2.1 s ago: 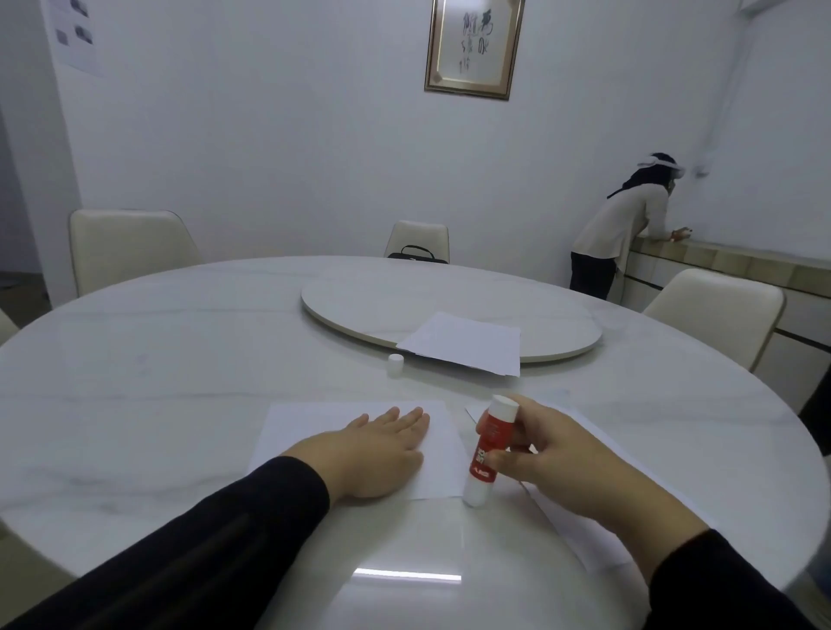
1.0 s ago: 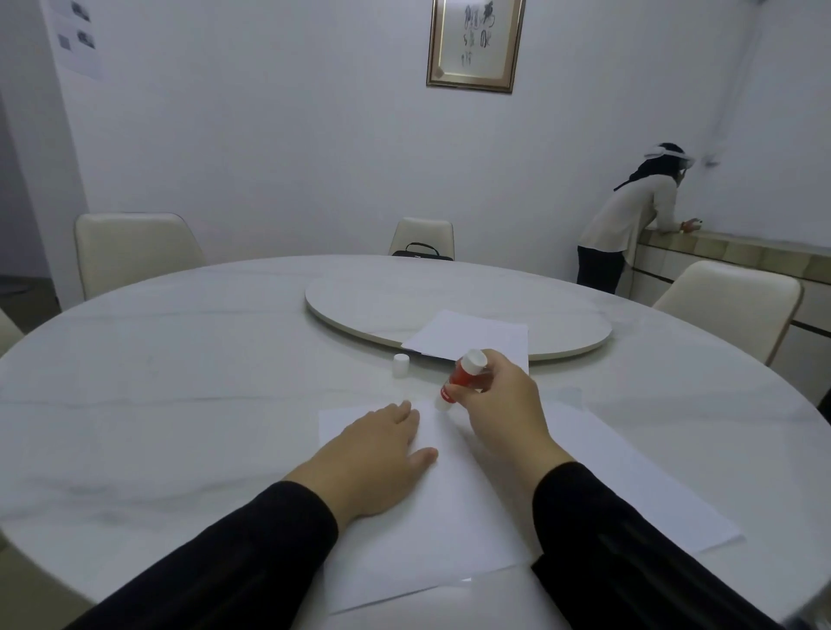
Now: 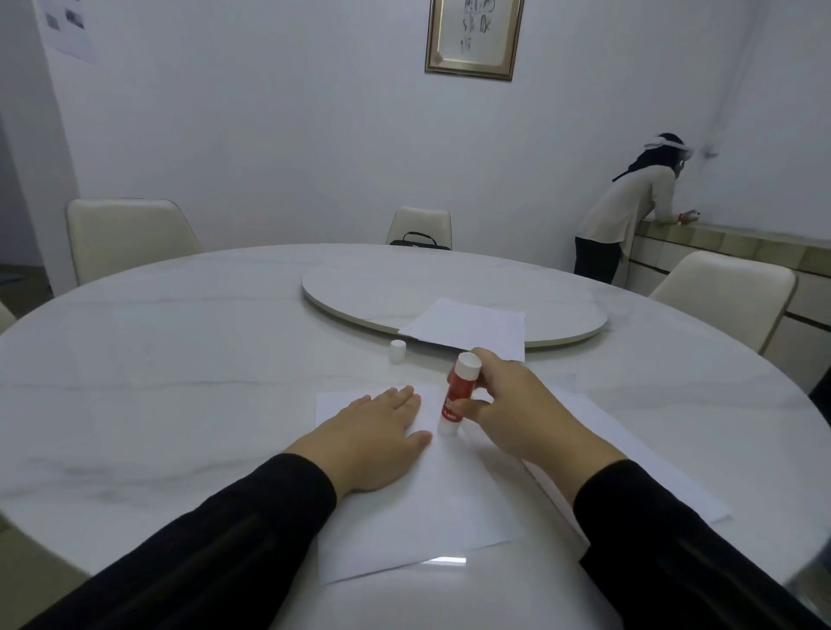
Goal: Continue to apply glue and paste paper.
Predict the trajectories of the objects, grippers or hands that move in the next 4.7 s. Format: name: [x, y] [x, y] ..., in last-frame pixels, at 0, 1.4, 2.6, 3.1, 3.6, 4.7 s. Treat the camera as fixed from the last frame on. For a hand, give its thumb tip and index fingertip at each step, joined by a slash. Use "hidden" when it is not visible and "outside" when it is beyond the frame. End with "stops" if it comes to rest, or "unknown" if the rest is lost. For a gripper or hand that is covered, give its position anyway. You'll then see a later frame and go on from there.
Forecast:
red and white glue stick: [458, 392] [527, 391] [484, 386] [481, 405] [570, 402] [445, 325]
white paper sheet: [409, 474] [389, 443] stops
left hand: [427, 426]/[423, 386] [435, 436]/[438, 396] [442, 438]/[448, 392] [442, 440]/[447, 394] [449, 450]/[449, 395] [431, 464]/[454, 431]
right hand: [451, 397]/[452, 387] [516, 392]/[523, 381] [475, 396]/[481, 384] [475, 412]/[476, 400] [562, 425]/[566, 401] [444, 351]/[468, 334]

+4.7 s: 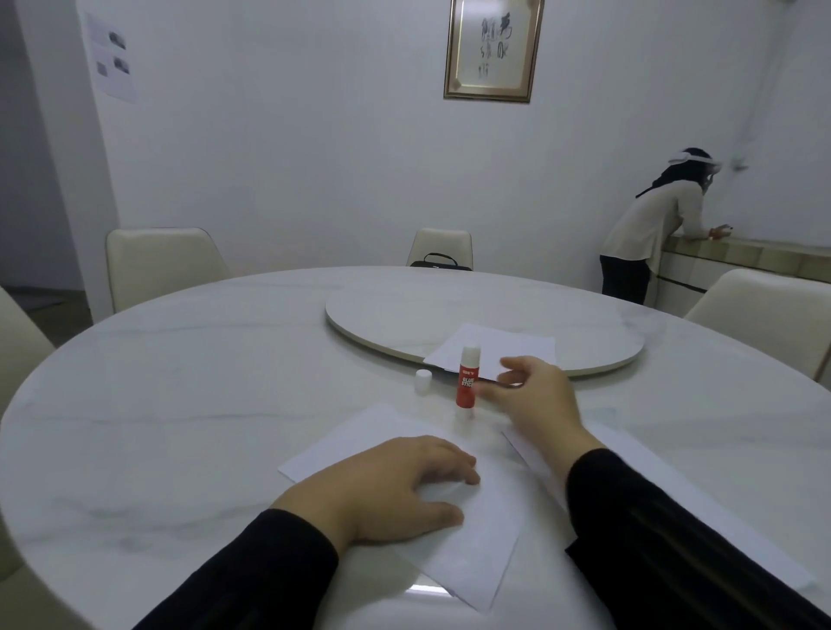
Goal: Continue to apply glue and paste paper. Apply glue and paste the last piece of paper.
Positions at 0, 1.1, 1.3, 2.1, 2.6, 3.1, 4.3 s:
white paper sheet: [415, 494] [436, 532] [436, 532] hidden hidden hidden hidden
white paper sheet: [649, 494] [462, 438] [482, 440] [445, 484] [439, 493] [448, 498] [480, 484]
left hand: [462, 511]/[485, 473] [407, 405]/[424, 396] [378, 397]/[393, 376] [349, 442]/[342, 442] [344, 450]/[343, 446] [348, 453]/[344, 449] [360, 436]/[365, 381]
right hand: [472, 384]/[497, 364] [531, 493]/[505, 440] [651, 496]/[560, 378] [517, 486]/[529, 465] [511, 500]/[523, 474] [517, 504]/[523, 477] [504, 484]/[539, 408]

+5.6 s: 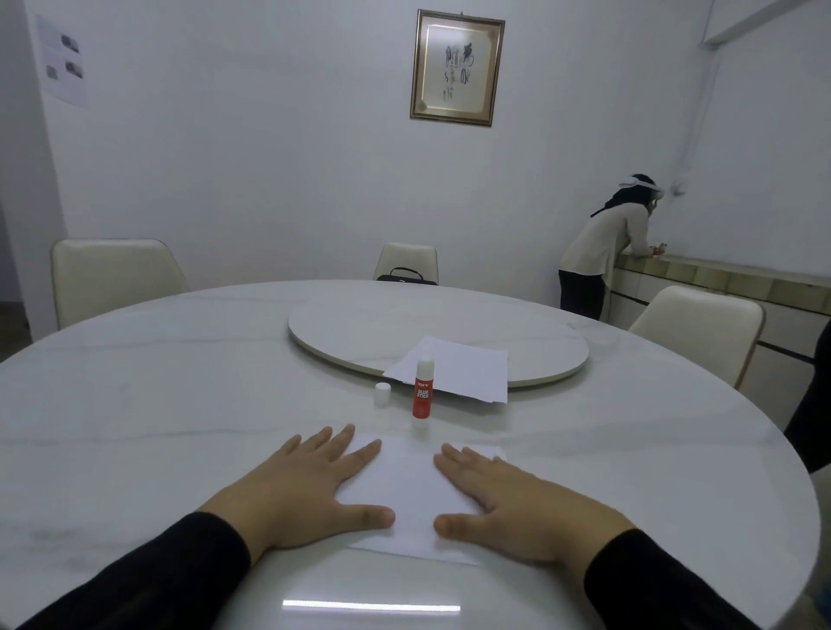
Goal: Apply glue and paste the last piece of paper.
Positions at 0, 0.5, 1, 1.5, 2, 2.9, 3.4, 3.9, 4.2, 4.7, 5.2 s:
white paper sheet: [456, 369] [456, 369] [506, 379] [564, 392] [577, 315] [406, 470] [394, 490] stops
white paper sheet: hidden hidden [441, 362] [441, 362] [441, 362] [441, 362] [487, 364] [617, 395] [427, 460] [413, 480] [416, 487]
left hand: [390, 519]/[383, 433] [401, 504]/[387, 429] [399, 496]/[386, 428] [392, 477]/[382, 432] [350, 380]/[384, 407] [343, 439]/[334, 411] [339, 444]/[333, 420] [311, 404]/[328, 417] [312, 395]/[318, 424] [333, 420]/[323, 400] [392, 576]/[424, 438]
right hand: [432, 518]/[433, 443] [466, 383]/[473, 392] unknown

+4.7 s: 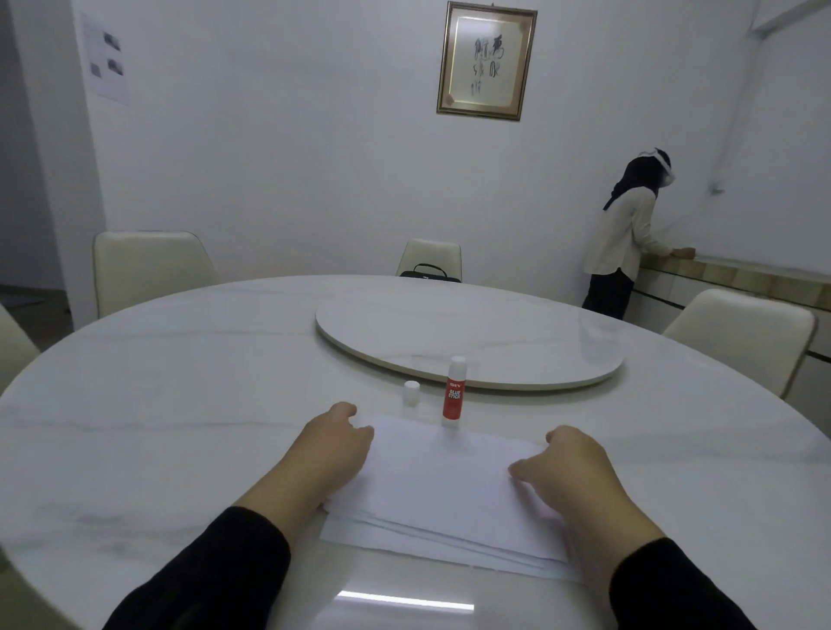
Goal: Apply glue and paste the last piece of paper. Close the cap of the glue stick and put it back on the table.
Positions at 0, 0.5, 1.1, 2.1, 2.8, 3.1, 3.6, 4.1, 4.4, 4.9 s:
red and white glue stick: [453, 392] [453, 392] [453, 392] [453, 392] [453, 392] [454, 393] [454, 370] [433, 365] [430, 363] [432, 354]
left hand: [364, 417]/[353, 397] [427, 581]/[459, 441] [440, 549]/[458, 466] [376, 402]/[357, 409] [366, 420]/[352, 394] [394, 378]/[388, 362] [437, 362]/[443, 358] [423, 341]/[439, 349] [415, 338]/[432, 340] [415, 333]/[430, 333]
right hand: [526, 464]/[546, 454] [474, 473]/[482, 415] [463, 475]/[466, 418] [546, 438]/[559, 461] [513, 447]/[536, 417] [447, 403]/[473, 382] [451, 376]/[439, 371] [441, 395]/[432, 400] [447, 385]/[431, 400] [440, 388]/[439, 384]

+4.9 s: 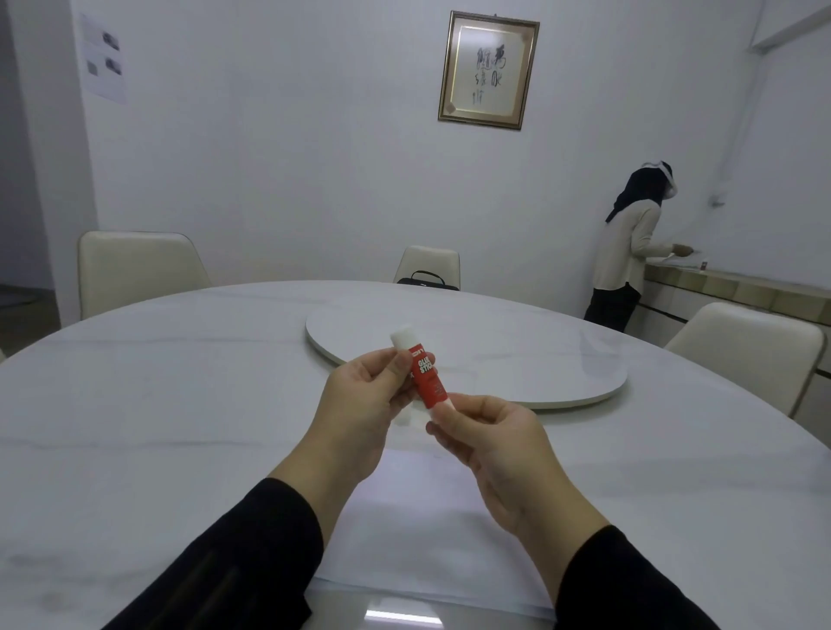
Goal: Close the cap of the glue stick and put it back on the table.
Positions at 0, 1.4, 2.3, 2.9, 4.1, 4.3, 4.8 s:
red and white glue stick: [423, 373] [433, 380] [366, 376] [415, 396] [437, 408] [431, 404] [431, 401]
small white glue cap: [402, 409] [402, 409] [402, 409] [453, 347] [447, 365] [443, 361] [441, 358]
left hand: [405, 348]/[423, 349] [415, 350]/[427, 356] [356, 350]/[382, 349] [413, 373]/[437, 381] [433, 385]/[458, 395] [429, 383]/[454, 391] [429, 378]/[454, 388]
right hand: [432, 410]/[432, 405] [415, 425]/[451, 408] [413, 400]/[395, 374] [460, 337]/[461, 324] [450, 354]/[442, 348] stops

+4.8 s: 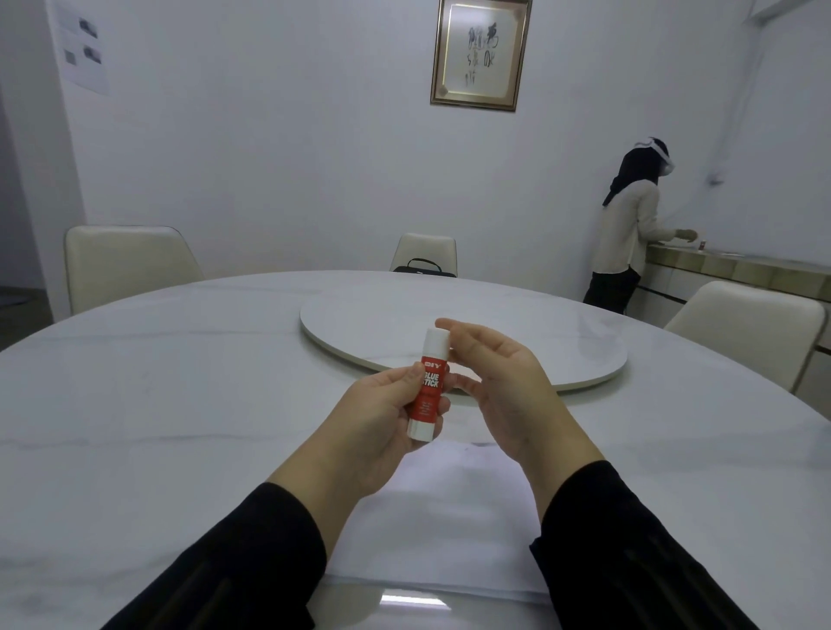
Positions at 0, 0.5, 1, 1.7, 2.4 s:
small white glue cap: [436, 342] [443, 349] [420, 340] [425, 350] [430, 358]
left hand: [424, 364]/[451, 373] [429, 374]/[452, 378] [414, 366]/[441, 372] [416, 371]/[440, 378] [421, 379]/[433, 371]
right hand: [445, 334]/[432, 329] [445, 345]/[438, 334] [410, 451]/[414, 318] [421, 443]/[419, 335] [456, 413]/[454, 379]

